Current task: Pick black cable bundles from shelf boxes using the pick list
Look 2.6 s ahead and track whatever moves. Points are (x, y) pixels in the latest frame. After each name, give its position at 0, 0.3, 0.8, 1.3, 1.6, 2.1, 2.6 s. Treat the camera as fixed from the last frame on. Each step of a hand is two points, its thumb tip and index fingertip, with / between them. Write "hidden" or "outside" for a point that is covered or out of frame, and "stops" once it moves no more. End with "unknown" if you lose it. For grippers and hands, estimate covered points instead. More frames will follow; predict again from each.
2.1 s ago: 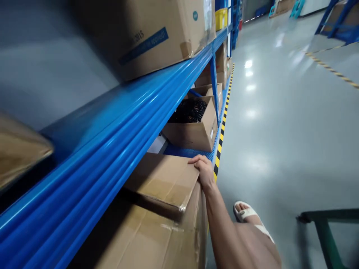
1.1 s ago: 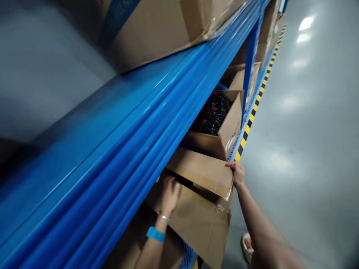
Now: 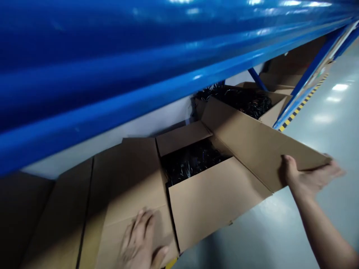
brown cardboard box with taped flaps: (199, 176) (193, 176) (201, 194) (199, 205) (198, 203) (200, 197) (202, 200)
black cable bundle: hidden hidden hidden hidden (217, 175) (223, 146) hidden
left hand: (161, 245)/(157, 217) (184, 226)/(173, 200) outside/(200, 256) outside outside outside/(207, 267) (193, 245)/(190, 214)
right hand: (288, 157)/(332, 151) (224, 164)/(221, 159) unknown

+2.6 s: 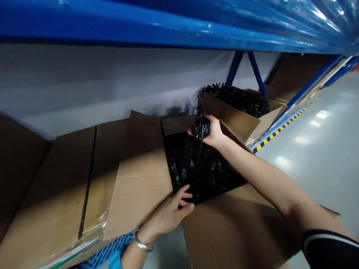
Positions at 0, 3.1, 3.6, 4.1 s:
brown cardboard box with taped flaps: (202, 175) (214, 158) (214, 149) (200, 144)
left hand: (191, 205)/(188, 187) (182, 213)/(180, 193) (198, 199)/(198, 184) (139, 223)/(139, 209)

